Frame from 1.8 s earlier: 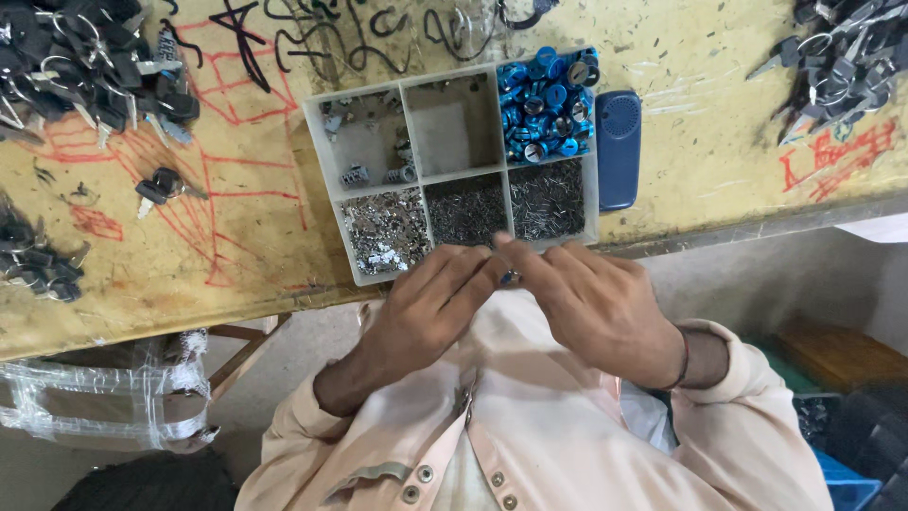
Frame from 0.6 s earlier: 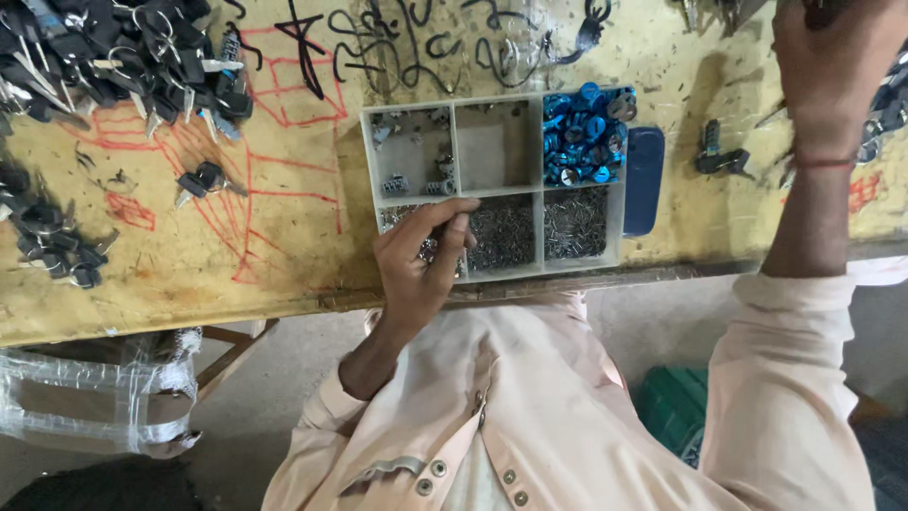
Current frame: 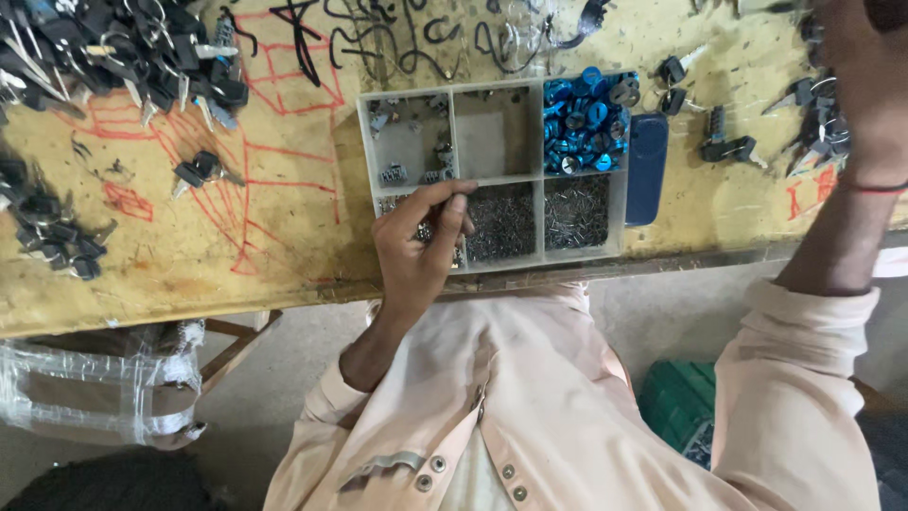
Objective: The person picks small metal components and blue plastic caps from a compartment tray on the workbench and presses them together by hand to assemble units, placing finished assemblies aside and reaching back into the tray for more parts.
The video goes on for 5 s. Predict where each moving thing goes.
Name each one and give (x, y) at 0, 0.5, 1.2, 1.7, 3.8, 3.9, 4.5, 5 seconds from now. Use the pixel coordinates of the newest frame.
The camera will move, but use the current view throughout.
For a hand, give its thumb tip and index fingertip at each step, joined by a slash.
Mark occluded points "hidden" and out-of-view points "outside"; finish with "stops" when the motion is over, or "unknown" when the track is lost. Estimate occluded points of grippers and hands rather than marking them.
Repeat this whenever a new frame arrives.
black-headed keys on a ring: hidden (765, 141) (573, 255) hidden (522, 299) (531, 309) (563, 271) (552, 274)
blue-capped lock cylinder: hidden (794, 152) (583, 258) (584, 272) hidden hidden (810, 191) (632, 268)
left hand: (461, 198)/(469, 185) (537, 248)/(544, 208) (573, 269)/(580, 229) (569, 276)/(592, 239) (497, 312)/(486, 285) (509, 320)/(503, 292) (570, 275)/(564, 254) (565, 285)/(528, 276)
right hand: (863, 3)/(843, 15) (754, 165)/(803, 134) (600, 294)/(618, 223) (579, 290)/(595, 242) unknown

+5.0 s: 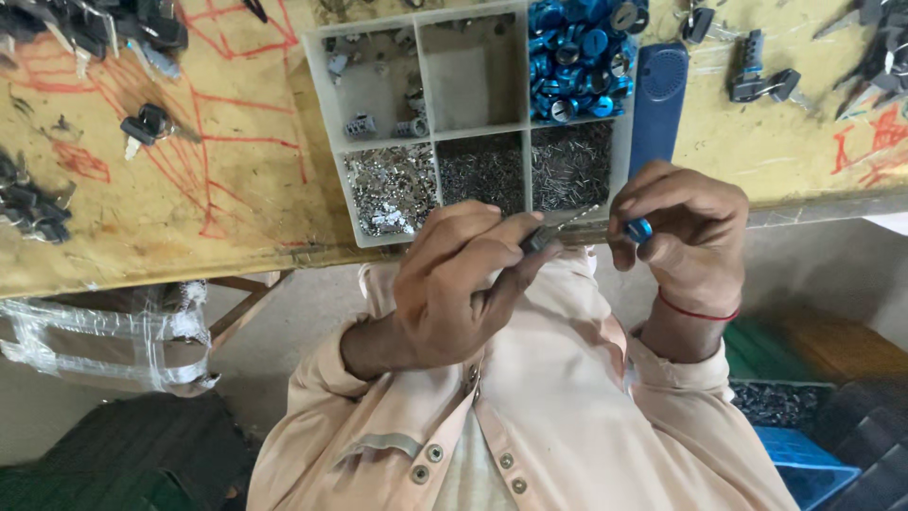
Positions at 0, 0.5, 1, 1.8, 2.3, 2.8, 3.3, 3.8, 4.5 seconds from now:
black-headed keys on a ring: (539, 238) (533, 244) (526, 251) (490, 248) (495, 248) (798, 138) hidden hidden hidden
blue-capped lock cylinder: (638, 230) (625, 241) (600, 235) (610, 174) hidden hidden hidden hidden hidden
left hand: (556, 251)/(509, 242) (567, 271)/(514, 257) (555, 279)/(505, 259) (513, 265)/(470, 249) (503, 263)/(469, 239) (485, 232)/(477, 205) (407, 219)/(399, 204) (411, 218)/(401, 207) (483, 222)/(487, 203)
right hand: (660, 248)/(635, 215) (657, 254)/(607, 231) (618, 241)/(600, 219) (643, 173)/(602, 200) (700, 119)/(656, 108) (857, 179)/(866, 138) (528, 220)/(523, 203) (497, 213)/(500, 196) (521, 213)/(514, 217)

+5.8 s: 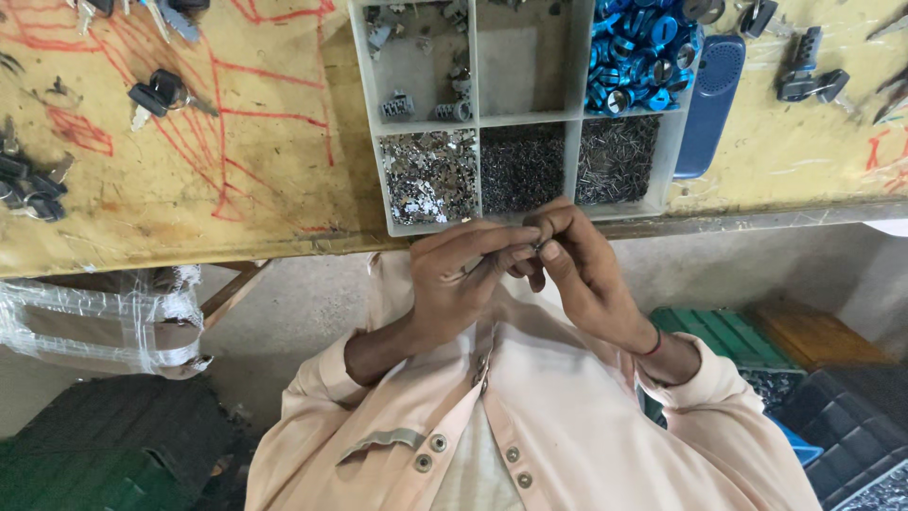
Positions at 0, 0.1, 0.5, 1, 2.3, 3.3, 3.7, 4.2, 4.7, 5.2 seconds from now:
grey slotted lock core: (396, 106) (396, 106) (396, 106) (396, 106) (396, 106) hidden hidden (536, 211) (533, 220) (537, 228)
left hand: (523, 252)/(531, 234) (522, 256)/(532, 237) (529, 271)/(533, 252) (527, 238)/(528, 222) (537, 255)/(547, 241) (526, 266)/(531, 257) (531, 259)/(536, 250) (529, 235)/(524, 229) (527, 231)/(512, 229) (521, 227)/(516, 219)
right hand: (549, 244)/(535, 242) (547, 251)/(538, 249) (551, 262)/(563, 231) (613, 181)/(627, 171) (559, 262)/(570, 245) (441, 109)/(439, 90) (456, 83)/(445, 68) (561, 225)/(552, 198) (579, 227)/(543, 209) (553, 236)/(548, 208)

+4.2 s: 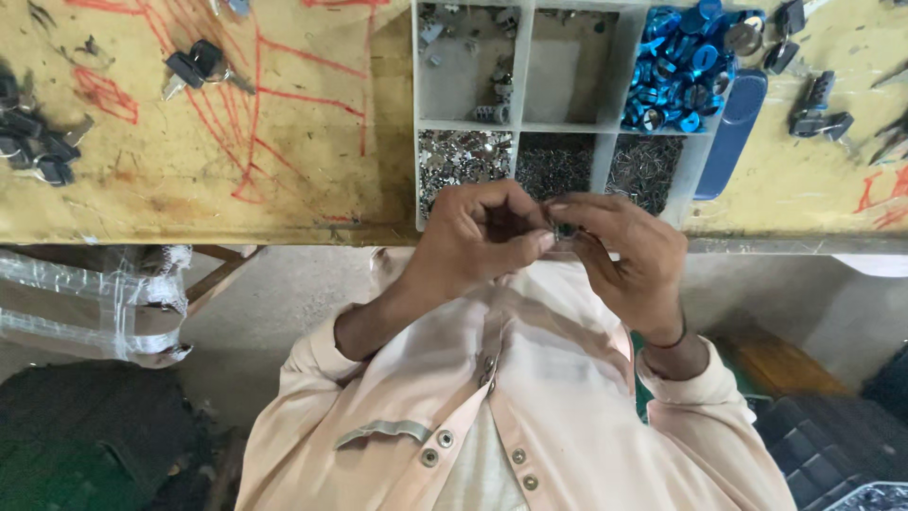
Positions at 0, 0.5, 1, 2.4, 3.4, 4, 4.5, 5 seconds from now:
lock cylinder with black keys: (816, 115) (816, 115) (816, 115) (816, 115) (816, 115) (835, 169) (617, 226) (598, 254)
grey slotted lock core: (556, 220) (555, 229) (559, 237) (569, 222) (577, 250) (580, 224) (582, 249) (610, 205)
round blue cap: hidden hidden hidden hidden (573, 247) (578, 227) (583, 248) (596, 213)
left hand: (545, 243)/(540, 237) (544, 239)/(528, 237) (539, 235)/(533, 227) (542, 244)/(561, 230) (558, 281)/(577, 232) (563, 235)/(585, 208) (563, 257)/(585, 223) (566, 276)/(566, 255)
right hand: (574, 237)/(570, 209) (593, 240)/(564, 219) (568, 247)/(568, 219) (701, 86)/(720, 86) (561, 253)/(579, 209) (809, 178)/(836, 159) (599, 250)/(644, 230) (576, 293)/(583, 214)

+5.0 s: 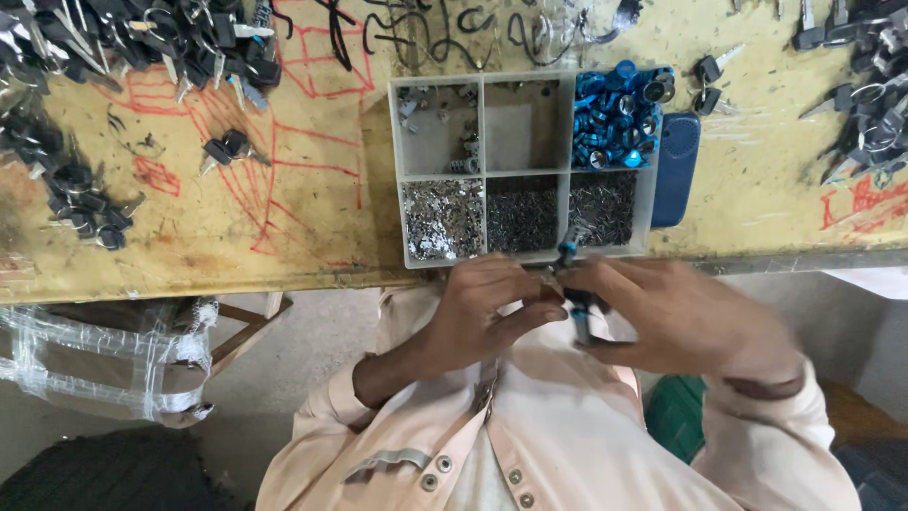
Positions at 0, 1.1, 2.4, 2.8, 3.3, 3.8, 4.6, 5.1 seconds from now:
grey slotted lock core: (463, 166) (463, 166) (463, 166) (463, 166) (463, 166) (463, 166) (463, 166) (500, 214)
left hand: (551, 308)/(549, 289) (472, 244)/(470, 230) (520, 277)/(522, 266) (517, 268)/(517, 258) (539, 270)/(541, 259) (538, 272)/(544, 261) (509, 273)/(512, 265) (500, 270)/(503, 262)
right hand: (560, 322)/(554, 249) (525, 238)/(532, 226) (549, 260)/(555, 231) (588, 235)/(599, 225) (556, 269)/(572, 258) (565, 271)/(563, 270) (516, 239)/(517, 206) (478, 171)/(489, 154)

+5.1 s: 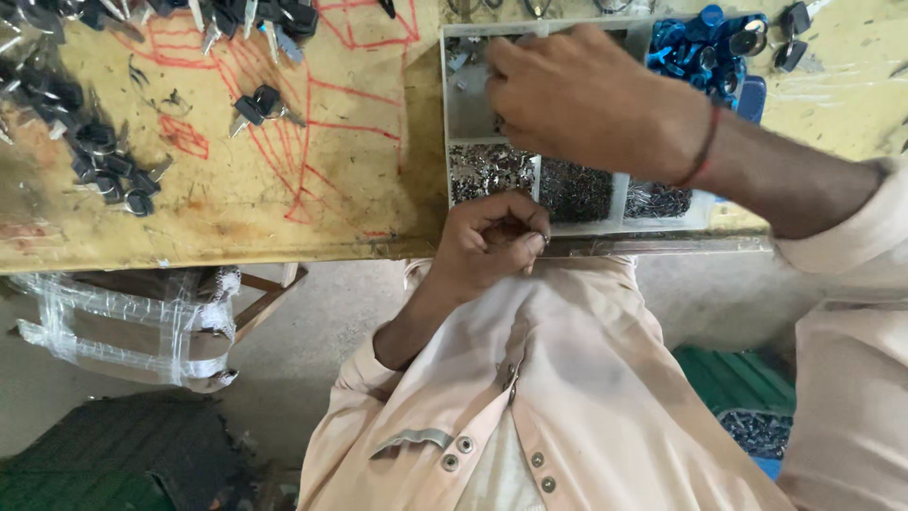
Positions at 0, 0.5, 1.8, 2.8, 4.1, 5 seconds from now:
grey slotted lock core: (546, 181) (576, 226) (600, 242) (584, 239) (572, 223) hidden
round blue cap: hidden hidden hidden (705, 63) (575, 224) hidden
left hand: (537, 240)/(541, 232) (557, 239)/(555, 236) (573, 252)/(567, 227) (569, 251)/(580, 237) (573, 232)/(577, 205) (535, 259)/(552, 243)
right hand: (521, 133)/(533, 113) (576, 236)/(579, 208) (586, 234)/(584, 210) (695, 79)/(698, 72) unknown

